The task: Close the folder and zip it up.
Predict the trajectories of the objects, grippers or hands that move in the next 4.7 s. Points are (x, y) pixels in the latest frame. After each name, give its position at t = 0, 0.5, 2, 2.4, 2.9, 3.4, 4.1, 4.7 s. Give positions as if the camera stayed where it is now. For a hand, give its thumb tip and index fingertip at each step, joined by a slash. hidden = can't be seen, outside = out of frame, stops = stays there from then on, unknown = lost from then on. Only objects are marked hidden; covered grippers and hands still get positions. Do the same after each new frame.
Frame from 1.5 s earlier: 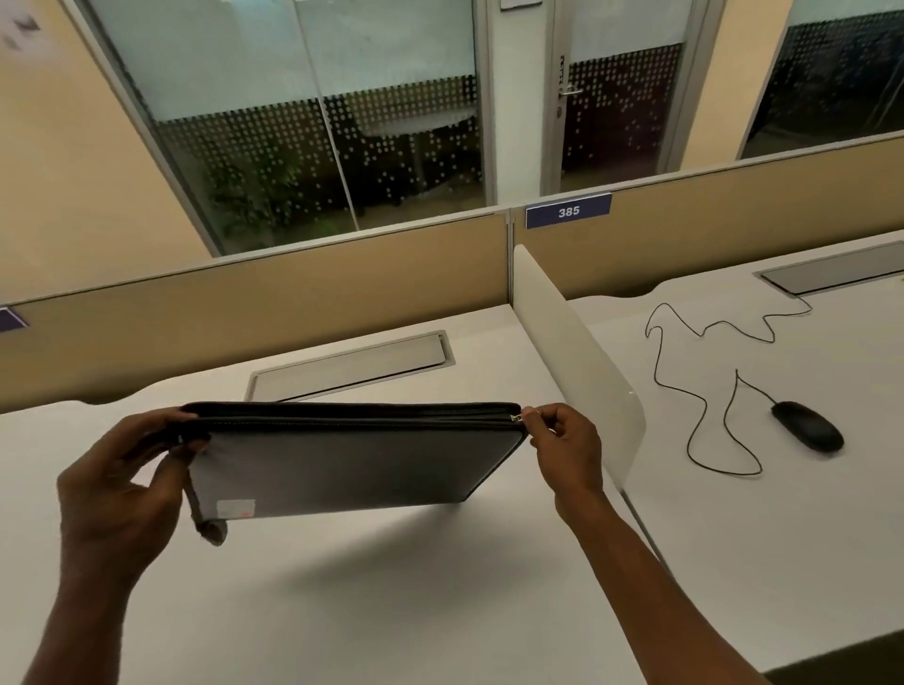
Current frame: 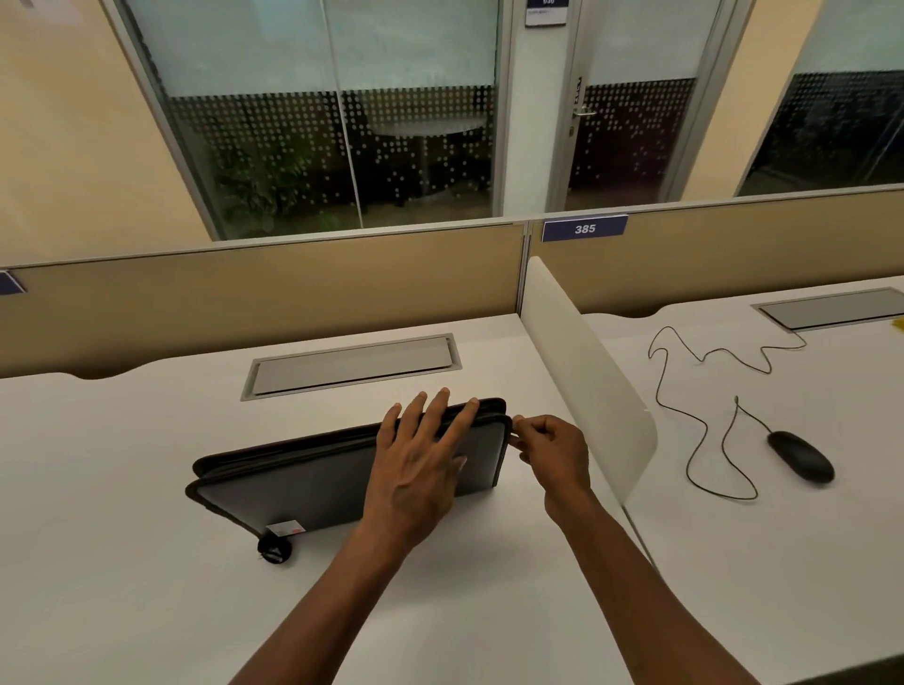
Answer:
left hand: (461, 460)/(467, 400) (420, 456)/(463, 398) (419, 454)/(459, 396) (448, 455)/(461, 399) (439, 448)/(459, 393) (438, 449)/(462, 392) (401, 454)/(388, 396) (333, 462)/(322, 411)
right hand: (518, 419)/(515, 431) (509, 448)/(507, 460) (506, 464)/(509, 473) (506, 472)/(514, 471) (507, 480)/(514, 464) (516, 456)/(513, 445) (454, 406)/(438, 392) (371, 445)/(369, 411)

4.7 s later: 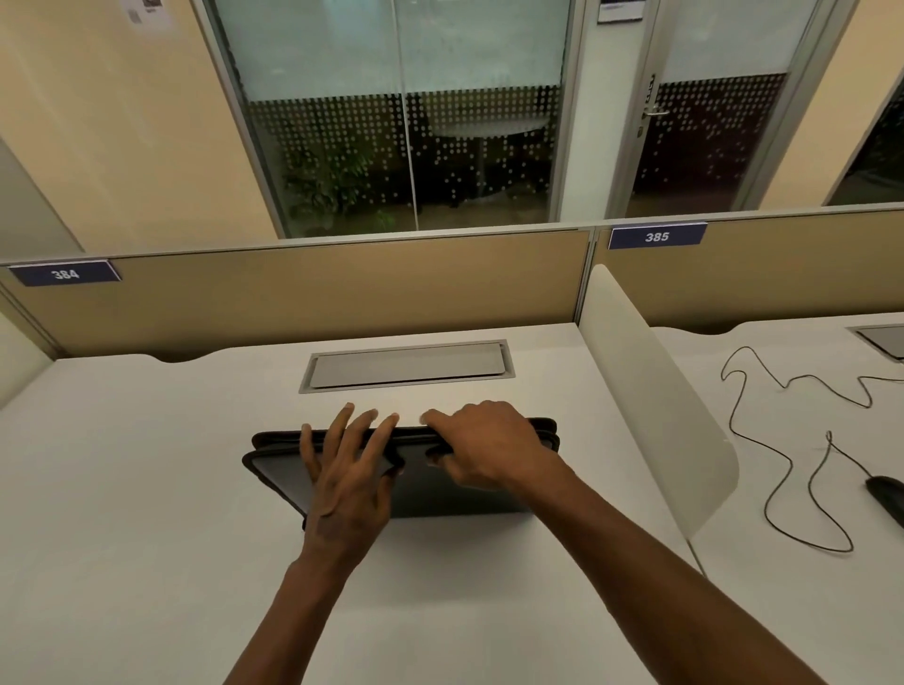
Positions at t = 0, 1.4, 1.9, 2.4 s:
black zippered folder: (403, 469) (440, 454) (443, 469) (437, 467)
left hand: (389, 467)/(382, 415) (389, 475)/(373, 444) (398, 483)/(378, 451) (433, 526)/(398, 465)
right hand: (429, 455)/(428, 419) (480, 452)/(505, 443) (463, 488)/(509, 465) (452, 528)/(494, 469)

